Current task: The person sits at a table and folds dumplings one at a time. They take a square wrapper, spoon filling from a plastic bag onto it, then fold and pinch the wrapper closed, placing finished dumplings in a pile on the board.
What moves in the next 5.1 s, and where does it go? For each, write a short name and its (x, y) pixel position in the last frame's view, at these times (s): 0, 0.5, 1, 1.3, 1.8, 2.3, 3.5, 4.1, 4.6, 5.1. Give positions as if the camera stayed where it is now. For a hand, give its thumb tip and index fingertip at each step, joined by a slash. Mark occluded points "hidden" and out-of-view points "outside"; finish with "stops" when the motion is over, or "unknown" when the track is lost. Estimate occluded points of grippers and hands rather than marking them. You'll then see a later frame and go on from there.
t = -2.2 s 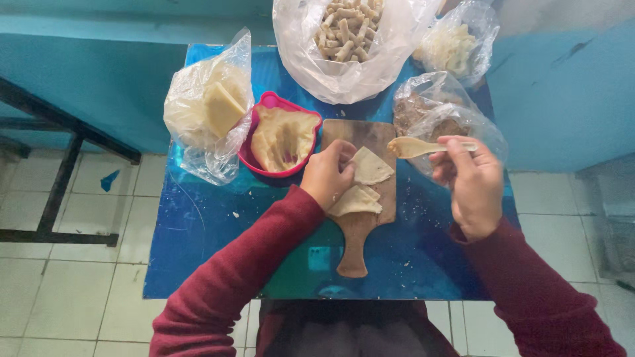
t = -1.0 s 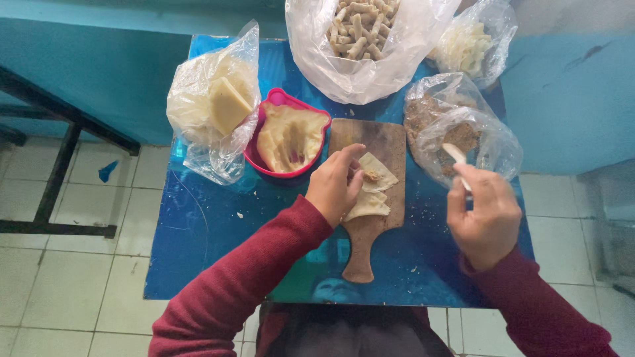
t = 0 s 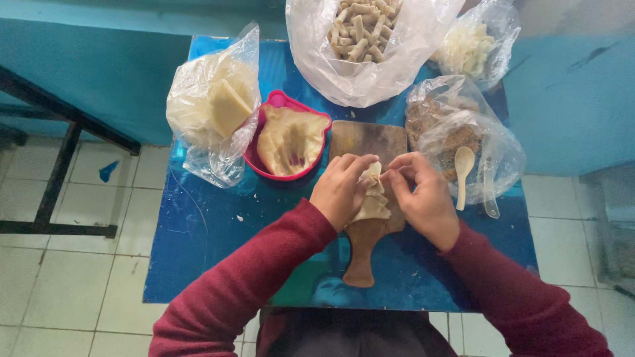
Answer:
pale dough wrapper: (372, 176) (370, 172) (370, 173) (371, 172) (374, 168) (371, 166) hidden hidden (369, 156) (369, 153)
left hand: (366, 184)/(374, 159) (362, 185)/(367, 179) (358, 185)/(364, 178) (367, 192)/(364, 179) (366, 176)/(364, 173) (356, 180)/(364, 171) (362, 172)/(362, 167) (358, 167)/(365, 160) (354, 172)/(362, 158) (355, 165)/(364, 157)
right hand: (392, 173)/(392, 166) (391, 185)/(382, 174) (383, 190)/(376, 176) (383, 190)/(380, 182) (382, 174)/(385, 175) (385, 171)/(379, 168) (376, 169)/(377, 169) (385, 161)/(376, 159) (377, 157)/(376, 159) (375, 159)/(376, 158)

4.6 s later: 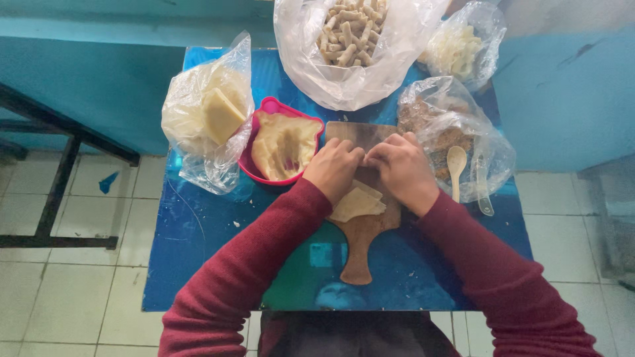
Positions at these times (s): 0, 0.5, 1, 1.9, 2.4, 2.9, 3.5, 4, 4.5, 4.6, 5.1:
small cream spoon: (456, 170) (456, 170) (456, 170) (459, 171) (460, 172) (457, 163) (442, 159) stops
pale dough wrapper: (364, 159) (364, 156) (364, 153) (407, 82) hidden hidden hidden hidden hidden hidden hidden
pale dough wrapper: hidden hidden hidden hidden hidden hidden hidden (410, 186) (402, 197) (392, 206) (370, 188)
pale dough wrapper: (357, 203) (357, 203) (357, 203) (357, 203) (357, 203) (361, 202) (356, 200) (369, 178) (363, 160) stops
left hand: (350, 175)/(357, 161) (351, 168)/(359, 159) (350, 162)/(358, 154) (383, 96)/(395, 69) (341, 164)/(344, 156) (347, 203)/(338, 198) (340, 200)/(334, 194) (367, 163)/(365, 155) (348, 167)/(349, 156) (366, 180)/(363, 179) (364, 190)/(356, 161)
right hand: (371, 159)/(371, 161) (370, 161)/(371, 160) (377, 163)/(367, 154) (437, 176)/(442, 159) (444, 200)/(465, 189) (457, 182)/(473, 164) (375, 210)/(380, 192) (431, 188)/(433, 161) (420, 198)/(418, 169) (412, 206)/(405, 175) (383, 192)/(384, 173)

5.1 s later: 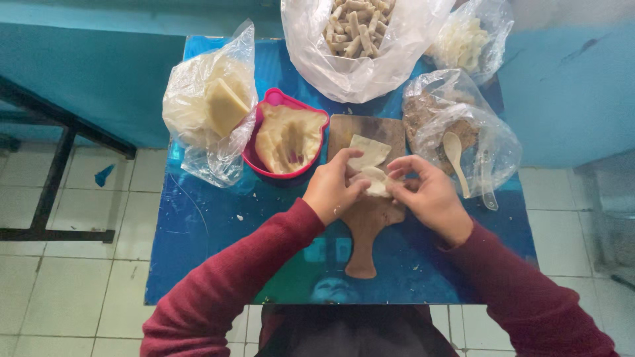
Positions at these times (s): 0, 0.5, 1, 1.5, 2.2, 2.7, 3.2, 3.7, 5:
small cream spoon: (455, 158) (457, 154) (468, 142) (462, 136) (435, 177) (392, 194) (389, 193) (393, 199) (458, 162)
pale dough wrapper: (374, 182) (375, 197) stops
left hand: (368, 184)/(359, 155) (362, 199)/(355, 175) (358, 197)/(354, 180) (356, 196)/(353, 181) (357, 197)/(359, 178) (358, 198)/(361, 175) (356, 198)/(360, 174) (358, 198)/(362, 173) (368, 209)/(377, 190)
right hand: (387, 186)/(388, 167) (443, 193)/(467, 182) (476, 157)/(486, 146) (474, 135)/(463, 132) (480, 174)/(462, 174) (422, 207)/(409, 200) (413, 212)/(398, 201) (428, 227)/(406, 212) (398, 193)/(396, 187)

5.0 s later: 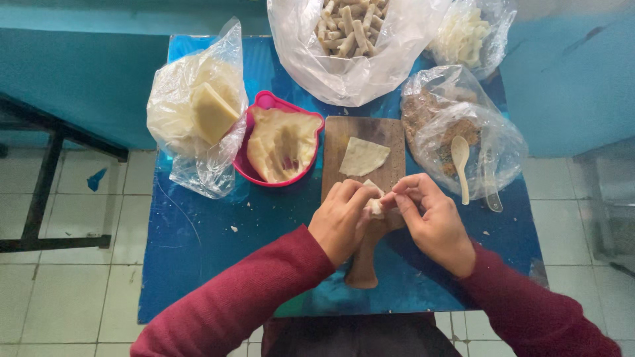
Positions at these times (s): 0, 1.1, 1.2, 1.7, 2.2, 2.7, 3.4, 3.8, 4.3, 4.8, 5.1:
pale dough wrapper: (374, 199) (371, 191) (373, 191) (370, 190) (370, 187) (369, 185) (369, 184) (369, 189) (368, 186) (363, 180) (374, 181)
left hand: (368, 214)/(377, 195) (364, 209)/(364, 203) (367, 205)/(363, 198) (361, 202)/(362, 198) (357, 200)/(362, 196) (355, 201)/(359, 191) (356, 195)/(359, 185) (357, 196)/(359, 191) (354, 197)/(360, 189) (347, 186)/(355, 170) (360, 194)/(368, 174)
right hand: (398, 197)/(396, 190) (381, 199)/(384, 198) (380, 197)/(387, 197) (383, 203)/(376, 197) (377, 197)/(381, 192) (379, 199)/(376, 195) (378, 191)/(377, 187) (380, 191)/(378, 188) (378, 190)/(375, 189) (388, 195)/(372, 176) (386, 180)/(385, 165)

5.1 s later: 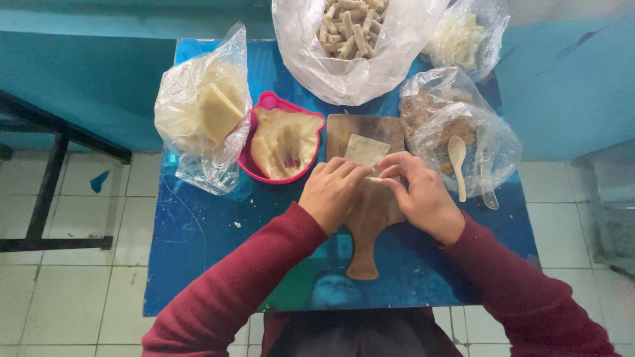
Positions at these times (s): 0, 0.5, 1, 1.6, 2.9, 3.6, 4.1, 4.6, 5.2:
small cream spoon: (457, 163) (457, 163) (463, 143) (451, 142) (384, 192) (468, 165) (458, 173) stops
pale dough wrapper: (373, 179) (399, 63) hidden hidden hidden hidden hidden hidden hidden
pale dough wrapper: (366, 151) (366, 151) (365, 150) (372, 151) (360, 194) (364, 196) (365, 195) (361, 195) (361, 192)
left hand: (360, 192)/(368, 173) (379, 77)/(387, 30) (354, 162)/(341, 156) (362, 155)/(354, 146) (344, 199)/(345, 170) (351, 197)/(352, 170) (352, 200)/(359, 175) (353, 201)/(360, 185) (354, 203)/(357, 200)
right hand: (385, 179)/(384, 164) (449, 194)/(476, 184) (472, 160)/(479, 147) (464, 137)/(454, 134) (406, 200)/(394, 191) (454, 182)/(469, 166) (381, 200)/(385, 196) (378, 194)/(382, 186) (382, 217)/(372, 202)

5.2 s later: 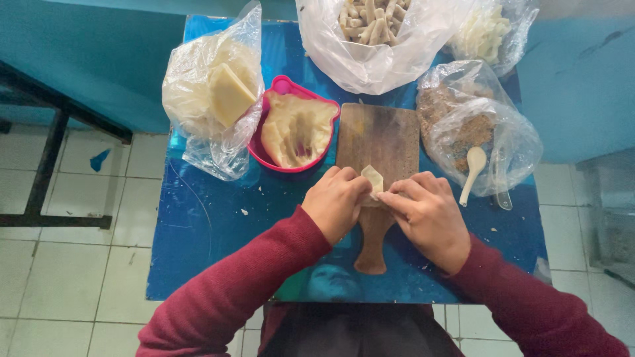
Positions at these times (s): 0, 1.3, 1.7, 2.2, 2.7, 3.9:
pale dough wrapper: (372, 185) (372, 178) (371, 178) (371, 176) (369, 173) (365, 161)
left hand: (363, 197)/(366, 193) (364, 188)/(358, 182) (355, 190)/(358, 189) (356, 181)/(360, 178) (356, 186)/(363, 174) (350, 173)/(355, 160)
right hand: (392, 212)/(382, 196) (378, 187)/(387, 185) (382, 189)/(378, 186) (378, 181)/(381, 178) (377, 184)/(376, 182) (385, 177)/(370, 161)

